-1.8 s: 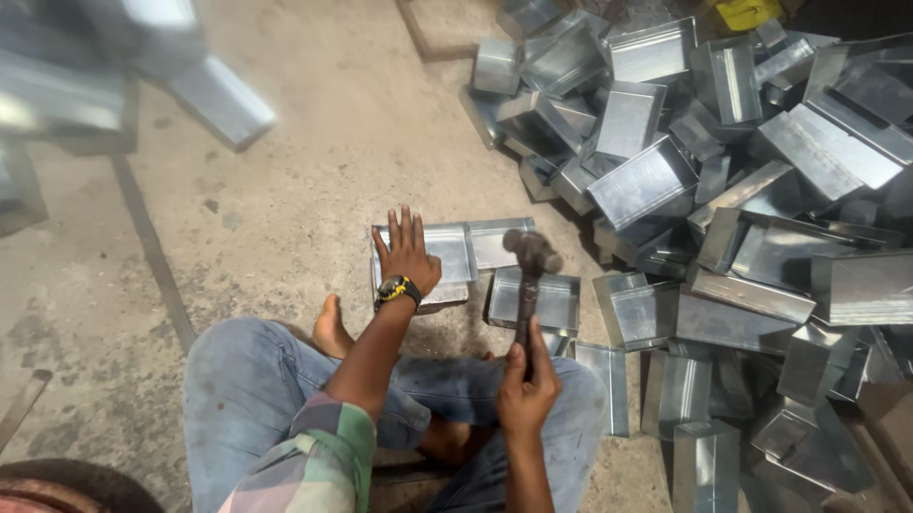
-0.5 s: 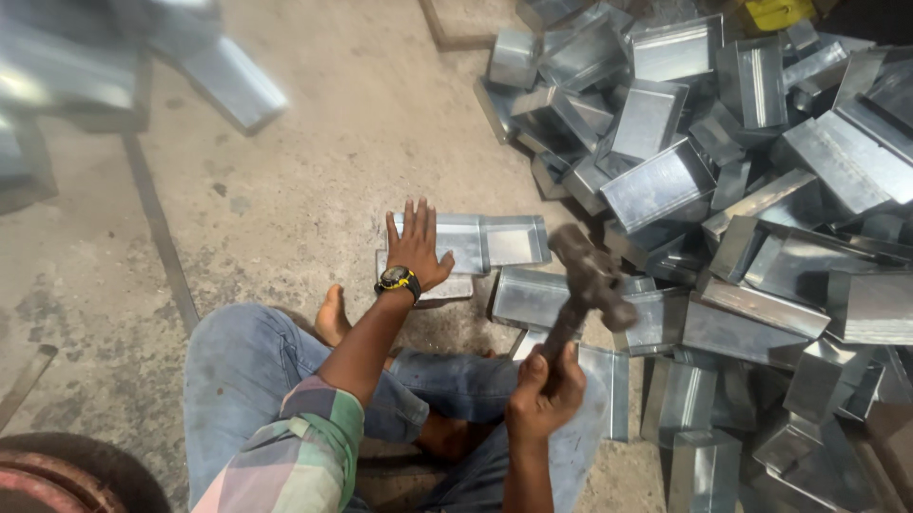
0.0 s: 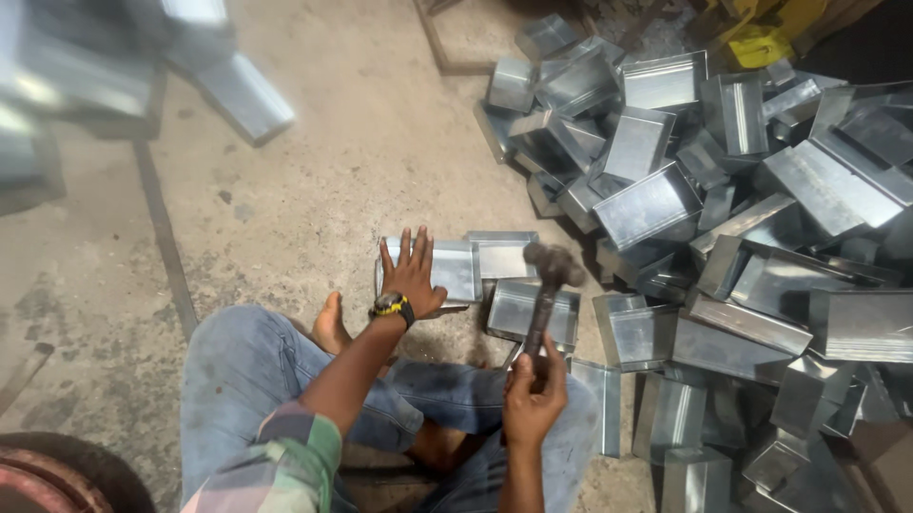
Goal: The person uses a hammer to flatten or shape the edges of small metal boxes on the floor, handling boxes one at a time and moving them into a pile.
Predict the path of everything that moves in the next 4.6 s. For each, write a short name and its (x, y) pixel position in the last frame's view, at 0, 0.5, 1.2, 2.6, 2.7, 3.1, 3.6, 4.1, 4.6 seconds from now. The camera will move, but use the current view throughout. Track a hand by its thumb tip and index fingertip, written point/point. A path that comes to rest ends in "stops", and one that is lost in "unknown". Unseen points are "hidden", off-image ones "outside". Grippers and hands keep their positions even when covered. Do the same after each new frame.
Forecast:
ball-peen hammer: (546, 296) (486, 298) (637, 344) (542, 315) (463, 284) (443, 286) (451, 280) (516, 271) (515, 280)
left hand: (441, 292)/(426, 237) (428, 289)/(417, 254) (430, 283)/(422, 259) (385, 279)/(376, 249) (389, 280)/(379, 253) (397, 280)/(385, 257) (397, 285)/(389, 265) (425, 251)/(426, 245) (400, 254)/(405, 218)
right hand: (524, 359)/(545, 336) (488, 343)/(508, 316) (573, 374)/(591, 338) (511, 339)/(527, 317) (461, 319)/(477, 304) (444, 328)/(459, 305) (446, 332)/(462, 309) (512, 333)/(529, 308) (513, 330)/(524, 310)

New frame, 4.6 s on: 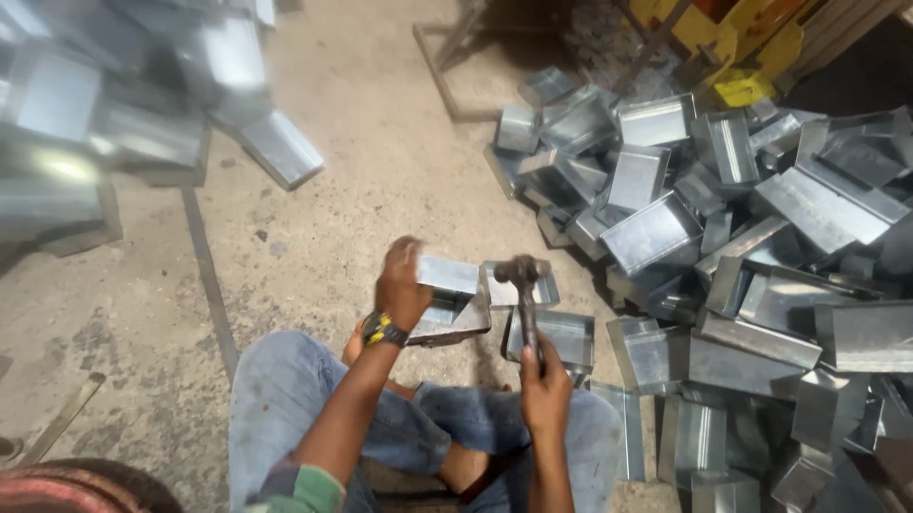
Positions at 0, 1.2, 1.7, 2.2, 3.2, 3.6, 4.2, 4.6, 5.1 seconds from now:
ball-peen hammer: (526, 302) (538, 310) (504, 317) (503, 327) (511, 307) (546, 294) (508, 311) (450, 309) (517, 350)
small sheet-metal box: (442, 285) (417, 301) (416, 302) (440, 301) (428, 290) (425, 295) (455, 289) (456, 295) (437, 300)
left hand: (419, 282)/(423, 249) (423, 302)/(424, 287) (423, 300)/(423, 284) (394, 317)/(384, 288) (424, 276)/(427, 272) (422, 277)/(426, 271) (417, 312)/(405, 277) (408, 316)/(400, 294) (393, 316)/(379, 309)
right hand: (527, 348)/(536, 330) (527, 351)/(522, 339) (501, 355)/(496, 349) (495, 364)/(492, 356) (521, 353)/(533, 325) (525, 334)/(544, 306) (506, 363)/(515, 341) (454, 358)/(463, 329) (511, 361)/(527, 350)

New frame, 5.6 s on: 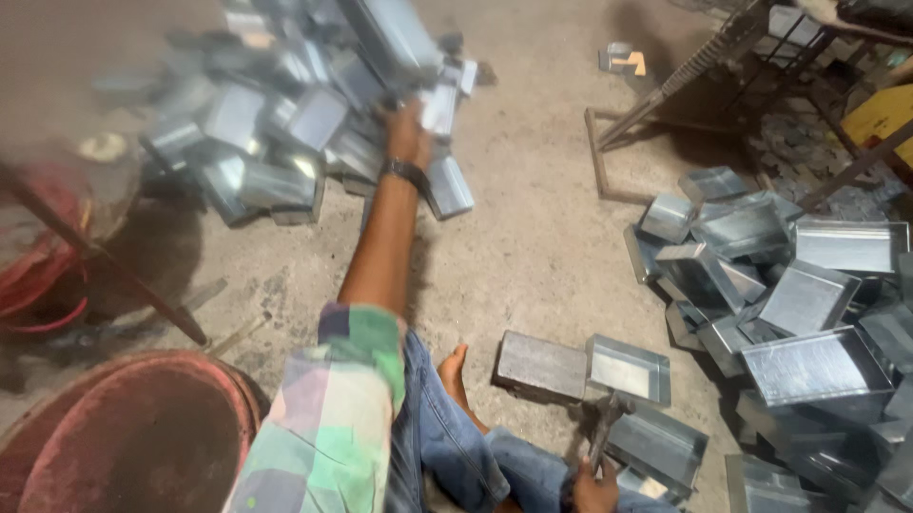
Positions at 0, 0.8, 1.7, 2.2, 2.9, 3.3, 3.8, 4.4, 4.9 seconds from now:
ball-peen hammer: (602, 432) (661, 458) (638, 449) (665, 414) (664, 387) (622, 382) (634, 396) (604, 394) (652, 388)
small sheet-metal box: (628, 372) (628, 372) (572, 350) (554, 348) (551, 351) (547, 354) (573, 369) (554, 336) (543, 362)
left hand: (446, 162)/(423, 145) (584, 375)/(597, 368) (521, 380)/(524, 367) (564, 349)/(548, 309) (551, 357)/(551, 315) (544, 361)/(547, 322) (555, 371)/(561, 349) (560, 359)/(557, 308) (544, 386)/(546, 330)
right hand: (584, 450)/(601, 448) (620, 468)/(633, 472) (602, 466)/(610, 466) (633, 463)/(660, 443) (638, 441)/(664, 420) (608, 422)/(626, 406) (623, 436)/(639, 424) (597, 442)/(617, 427) (620, 429)/(648, 411)

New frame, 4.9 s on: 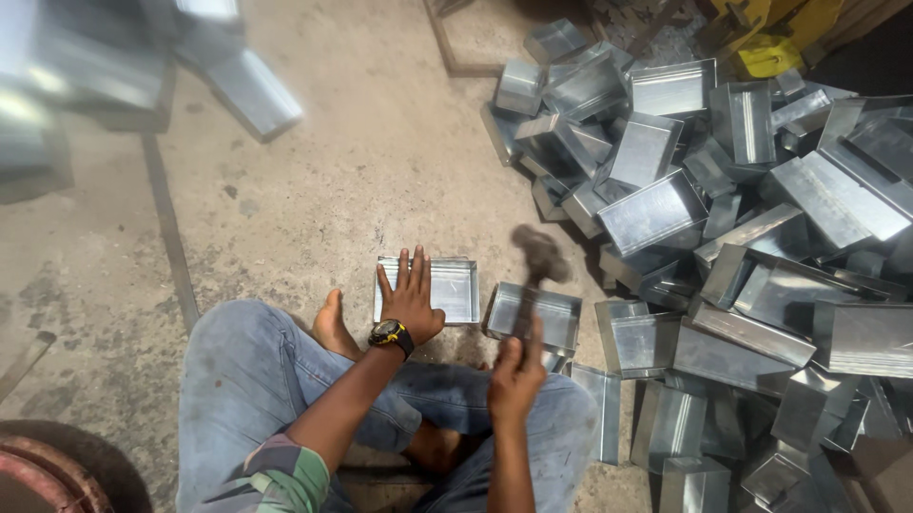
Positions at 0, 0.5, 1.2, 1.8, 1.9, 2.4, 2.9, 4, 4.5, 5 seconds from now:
ball-peen hammer: (531, 289) (517, 310) (506, 302) (579, 318) (606, 337) (509, 308) (500, 258) (474, 293) (505, 293) (589, 317)
small sheet-metal box: (427, 289) (430, 288) (428, 280) (436, 276) (433, 277) (458, 279) (459, 279) (447, 270) (436, 280) (421, 293)
left hand: (433, 311)/(421, 254) (425, 256)/(425, 255) (430, 282)/(431, 263) (407, 277)/(394, 242) (387, 282)/(365, 250) (397, 294)/(396, 275) (403, 299)/(396, 271) (396, 278)/(391, 248) (417, 268)/(423, 253) (417, 282)/(421, 273)
right hand: (510, 338)/(532, 312) (511, 352)/(523, 333) (501, 350)/(516, 326) (558, 370)/(571, 341) (573, 382)/(586, 350) (480, 354)/(491, 335) (478, 324)/(488, 297) (473, 347)/(493, 317) (502, 349)/(521, 318) (560, 374)/(597, 343)

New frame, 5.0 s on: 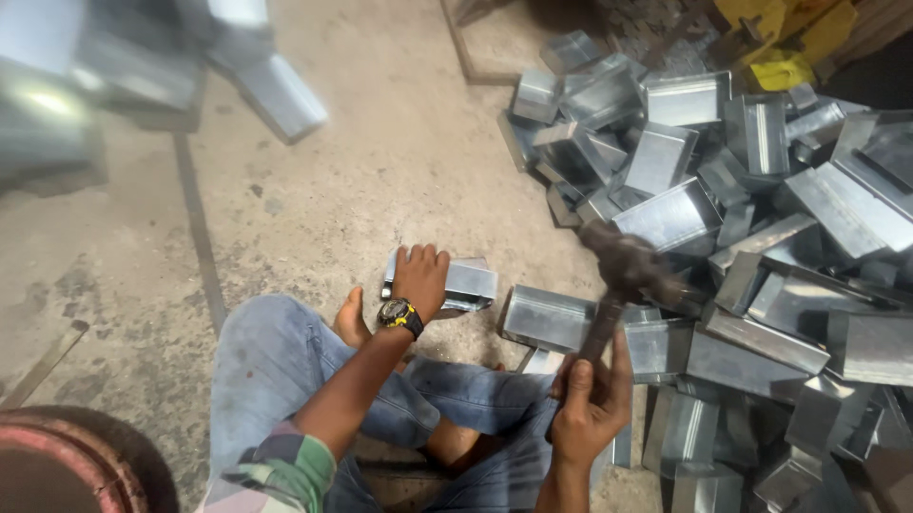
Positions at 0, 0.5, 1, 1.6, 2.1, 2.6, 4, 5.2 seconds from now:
ball-peen hammer: (611, 306) (527, 302) (528, 303) (477, 269) (513, 270) (519, 315) (558, 322) (567, 331)
small sheet-metal box: (441, 281) (442, 281) (440, 280) (469, 271) (468, 272) (438, 281) (329, 69) hidden
rectangular steel anvil block: (442, 309) (442, 309) (442, 309) (442, 309) (442, 309) (442, 309) (442, 309) (454, 291)
left hand: (437, 270)/(441, 261) (439, 278)/(440, 265) (437, 274)/(437, 260) (448, 284)/(444, 264) (443, 279)/(443, 261) (449, 276)/(450, 266) (323, 101)/(305, 94) (412, 257)/(404, 263)
right hand: (580, 361)/(618, 331) (518, 349)/(536, 319) (520, 357)/(537, 328) (495, 327)/(499, 287) (512, 329)/(528, 298) (513, 359)/(528, 334) (543, 353)/(563, 340) (544, 370)/(560, 354)

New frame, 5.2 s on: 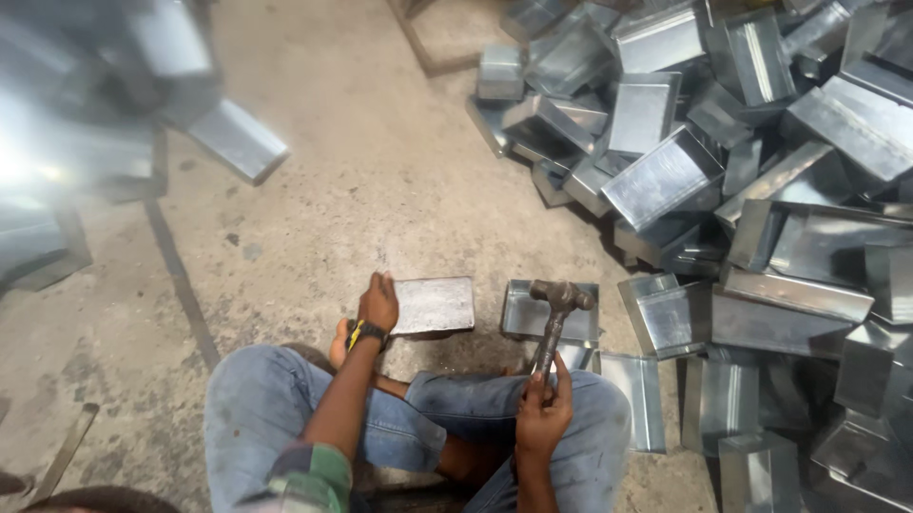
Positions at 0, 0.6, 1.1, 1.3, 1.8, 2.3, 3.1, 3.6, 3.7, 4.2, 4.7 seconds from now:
ball-peen hammer: (553, 326) (563, 331) (568, 334) (539, 325) (490, 309) (502, 314) (520, 303) (543, 324) (512, 308) (536, 314) (503, 302)
small sheet-metal box: (551, 311) (552, 304) (435, 287) (421, 288) (425, 271) (424, 289) (437, 295) (428, 276) (422, 274) (423, 299) (427, 300)
left hand: (390, 274)/(386, 281) (534, 330)/(539, 325) (418, 323)/(421, 320) (446, 290)/(414, 256) (439, 267)/(415, 229) (434, 289)/(416, 243) (410, 281)/(412, 261) (439, 295)/(422, 255) (435, 298)/(420, 265) (434, 319)/(420, 282) (415, 269)/(420, 265)
right hand: (534, 372)/(551, 351) (538, 377)/(564, 358) (544, 376)/(551, 354) (523, 362)/(527, 339) (488, 335)/(501, 321) (494, 344)/(502, 335) (509, 331)/(518, 330) (522, 362)/(534, 340) (502, 343)/(508, 334) (514, 347)/(527, 323) (503, 341)/(512, 327)

